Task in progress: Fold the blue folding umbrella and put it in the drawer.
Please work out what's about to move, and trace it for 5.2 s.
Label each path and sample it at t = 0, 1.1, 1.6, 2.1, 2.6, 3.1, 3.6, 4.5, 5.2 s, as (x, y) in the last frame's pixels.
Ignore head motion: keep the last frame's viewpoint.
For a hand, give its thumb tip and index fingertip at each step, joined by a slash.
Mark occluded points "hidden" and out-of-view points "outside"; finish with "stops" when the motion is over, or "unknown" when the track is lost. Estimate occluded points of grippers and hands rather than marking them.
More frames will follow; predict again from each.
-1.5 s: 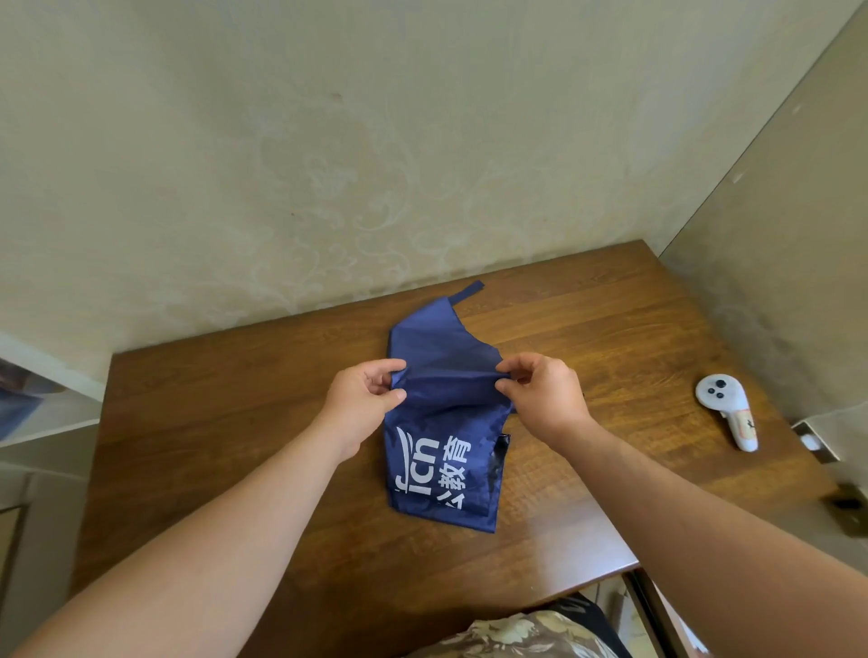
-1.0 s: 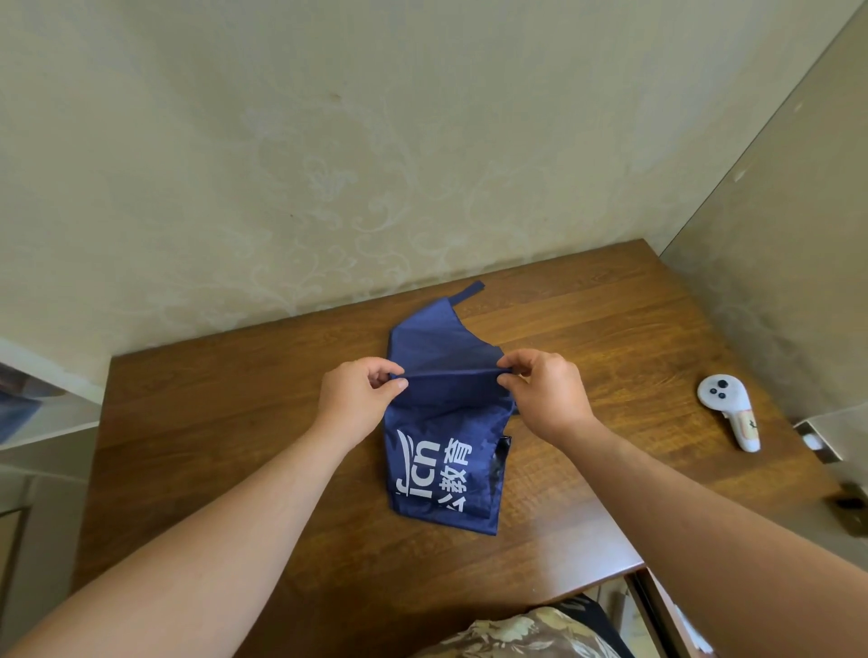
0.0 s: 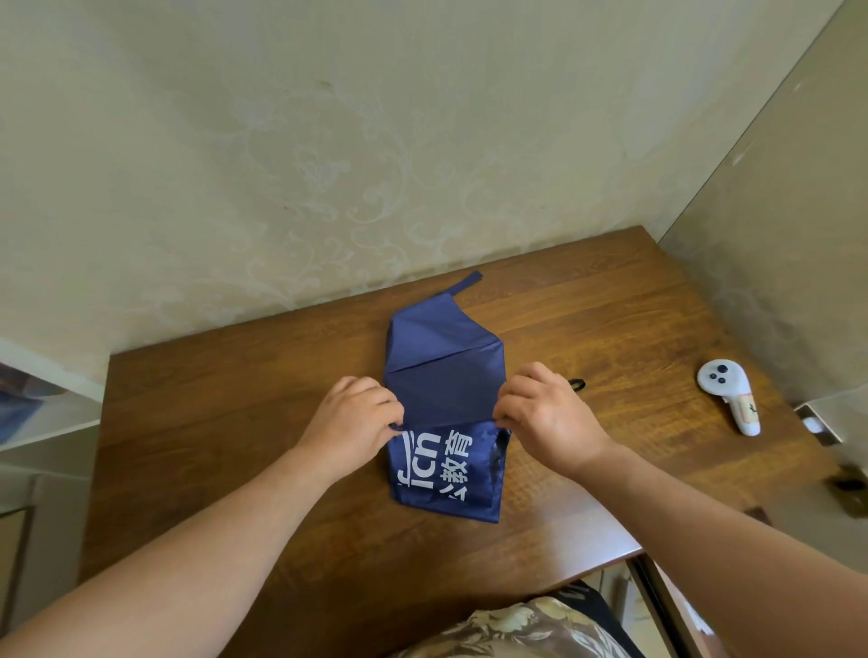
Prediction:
left hand: (396, 436)/(397, 427) (443, 489)/(455, 449) (418, 518)/(441, 482) (425, 480)/(452, 436) (419, 484)/(455, 438) (421, 530)/(429, 480) (412, 355)/(395, 341) (411, 362)/(384, 328) (404, 377)/(396, 357)
right hand: (504, 422)/(504, 423) (477, 493)/(463, 470) (481, 493)/(489, 428) (482, 504)/(490, 435) (490, 499)/(494, 428) (476, 508)/(486, 428) (478, 513)/(485, 430) (478, 512)/(485, 429) (451, 389)/(461, 326)

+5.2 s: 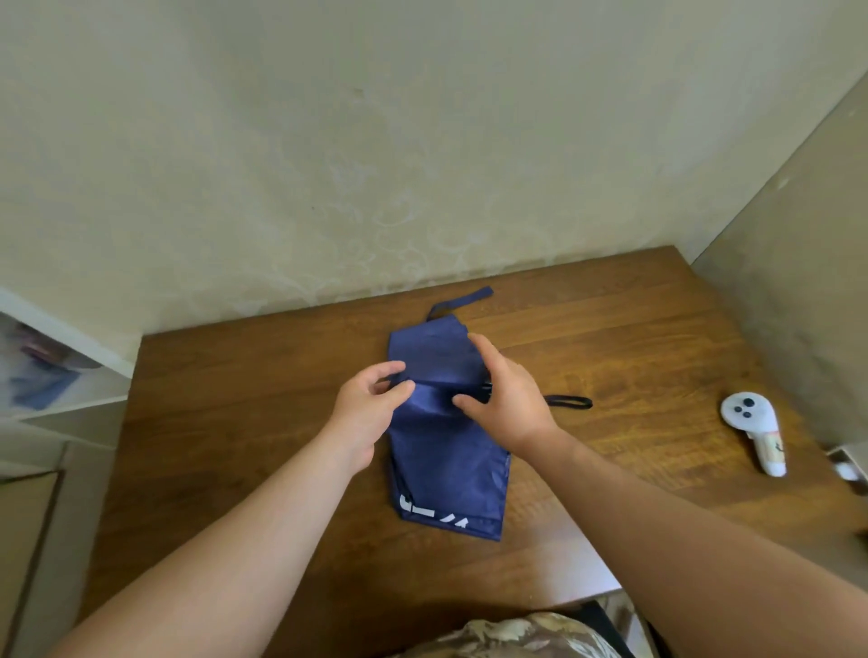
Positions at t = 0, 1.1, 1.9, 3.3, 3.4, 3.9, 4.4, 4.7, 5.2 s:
left hand: (412, 382)/(406, 362) (406, 420)/(412, 394) (394, 501)/(403, 493) (429, 505)/(436, 480) (450, 489)/(465, 457) (441, 515)/(456, 465) (440, 527)/(449, 474) (394, 565)/(412, 517) (415, 444)/(394, 467)
right hand: (458, 398)/(473, 336) (500, 419)/(501, 416) (491, 519)/(490, 519) (474, 511)/(491, 442) (474, 511)/(490, 443) (475, 516)/(489, 447) (462, 509)/(468, 447) (465, 511)/(475, 447) (467, 522)/(474, 450)

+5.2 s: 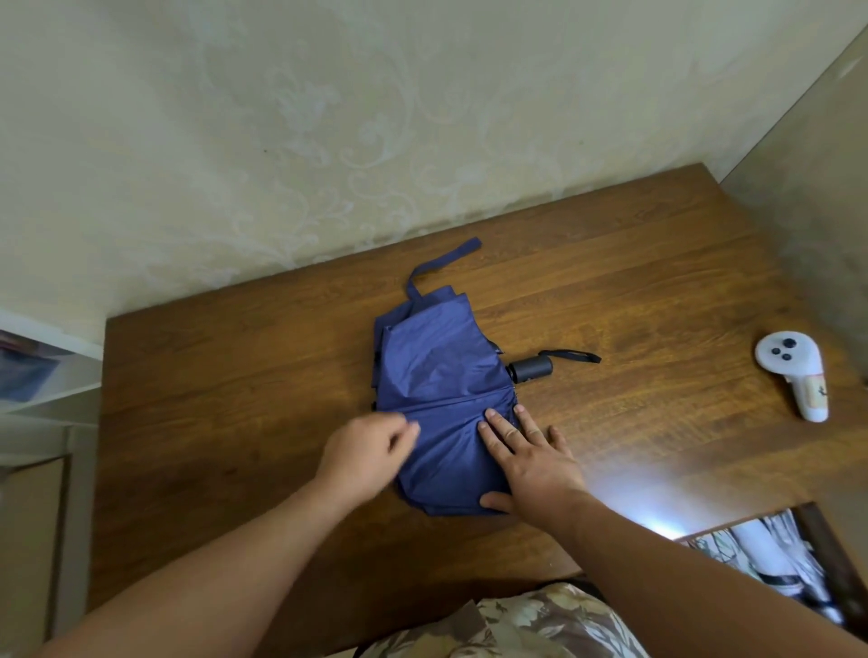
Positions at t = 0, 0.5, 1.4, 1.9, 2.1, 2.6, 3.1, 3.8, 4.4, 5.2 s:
left hand: (417, 422)/(396, 447) (405, 344)/(390, 312) (387, 397)/(385, 375) (393, 432)/(392, 416) (394, 463)/(399, 454) (417, 464)/(442, 429) (457, 493)/(460, 436) (457, 486)/(468, 439) (434, 520)/(437, 468) (425, 508)/(425, 456)
right hand: (479, 496)/(482, 419) (479, 495)/(482, 418) (502, 409)/(511, 379) (496, 408)/(484, 407) (496, 460)/(489, 451) (519, 505)/(506, 497) (486, 475)/(484, 465) (497, 466)/(491, 427) (480, 498)/(486, 413) (481, 500)/(486, 415)

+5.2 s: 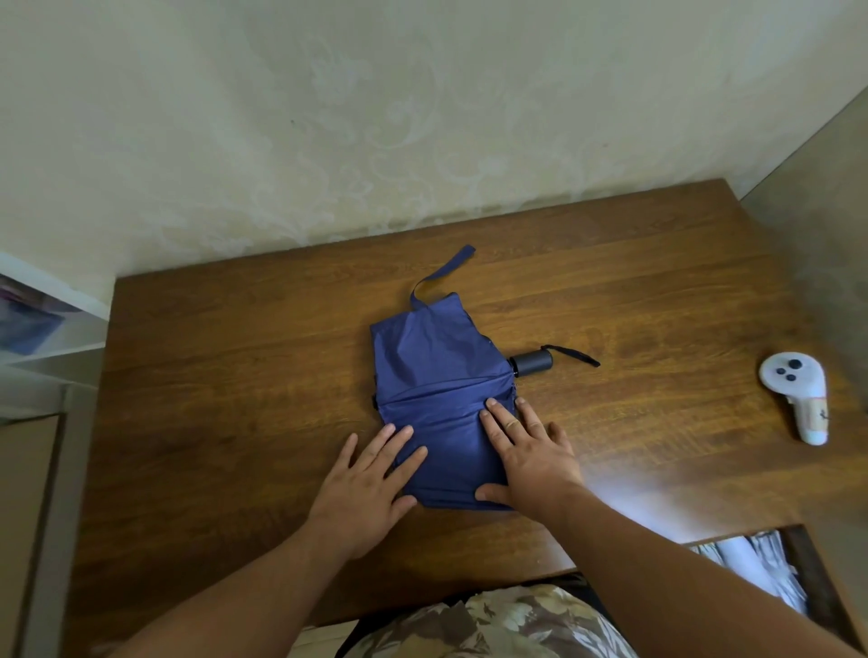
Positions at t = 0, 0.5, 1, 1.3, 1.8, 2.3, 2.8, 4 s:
blue folding umbrella: (445, 393) (443, 392) (444, 392) (442, 392) (444, 389) (448, 399) (453, 416) (454, 421)
left hand: (418, 492)/(422, 441) (437, 465)/(434, 407) (420, 496)/(419, 448) (360, 353)/(351, 351) (404, 321)/(380, 316) (403, 387)/(390, 345) (408, 430)/(407, 408) (411, 476)/(414, 464)
right hand: (473, 490)/(486, 407) (474, 490)/(486, 408) (474, 490)/(486, 408) (475, 489)/(485, 407) (475, 489)/(485, 407) (475, 488)/(485, 405) (483, 458)/(493, 406) (517, 467)/(517, 457)

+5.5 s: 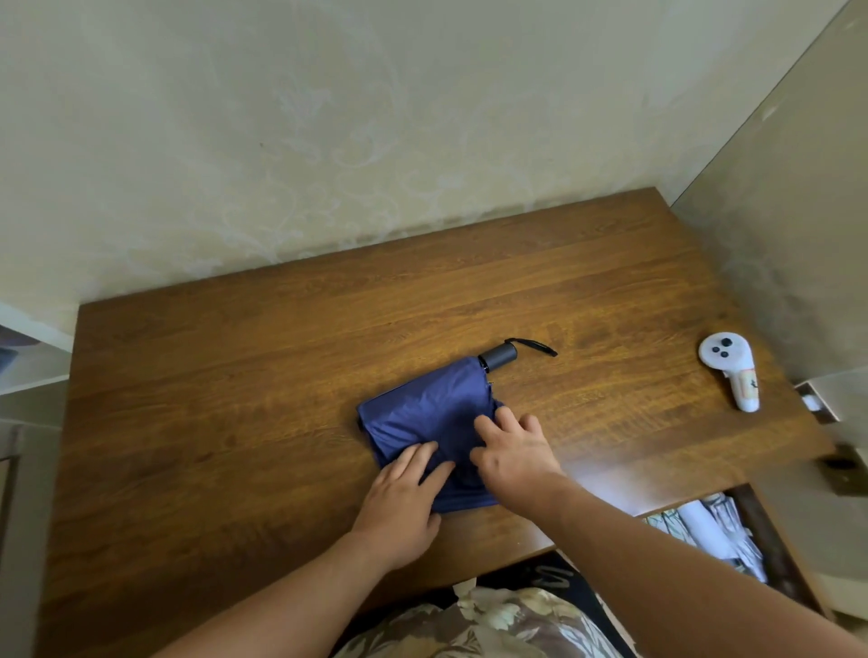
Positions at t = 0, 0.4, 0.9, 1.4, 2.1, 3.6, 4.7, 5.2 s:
blue folding umbrella: (431, 414) (437, 416) (436, 421) (423, 422) (442, 435) (462, 394) (711, 205) (667, 219)
left hand: (439, 504)/(453, 449) (437, 508)/(458, 448) (442, 532)/(464, 476) (459, 544)/(466, 485) (430, 560)/(432, 534) (428, 427)/(433, 384) (697, 291)/(689, 200) (618, 201)/outside
right hand: (486, 465)/(484, 458) (494, 525)/(491, 524) (472, 511)/(493, 515) (429, 418)/(411, 374) (458, 434)/(472, 396) (518, 400)/(480, 349) (771, 201)/(796, 127) (783, 241)/(757, 205)

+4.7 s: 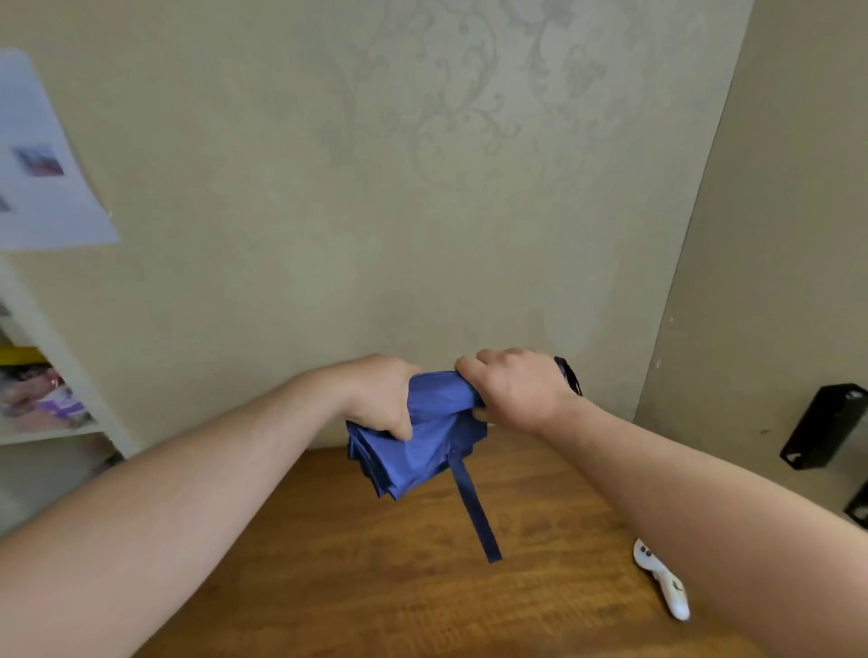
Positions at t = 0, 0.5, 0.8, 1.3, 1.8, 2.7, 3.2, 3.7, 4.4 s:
blue folding umbrella: (437, 407) (424, 412) (431, 417) (426, 423) (427, 427) (424, 407) (429, 423) (447, 375) (457, 360)
left hand: (408, 435)/(421, 404) (363, 401)/(395, 333) (393, 433)/(393, 404) (384, 445)/(388, 432) (399, 459)/(407, 426) (385, 451)/(379, 434) (390, 419)/(392, 413) (398, 392)/(355, 343) (424, 399)/(433, 416)
right hand: (487, 409)/(479, 380) (478, 424)/(467, 409) (472, 437)/(466, 430) (433, 440)/(428, 404) (458, 425)/(450, 405) (464, 417)/(455, 394) (453, 448)/(446, 430) (467, 389)/(466, 371) (480, 393)/(484, 377)

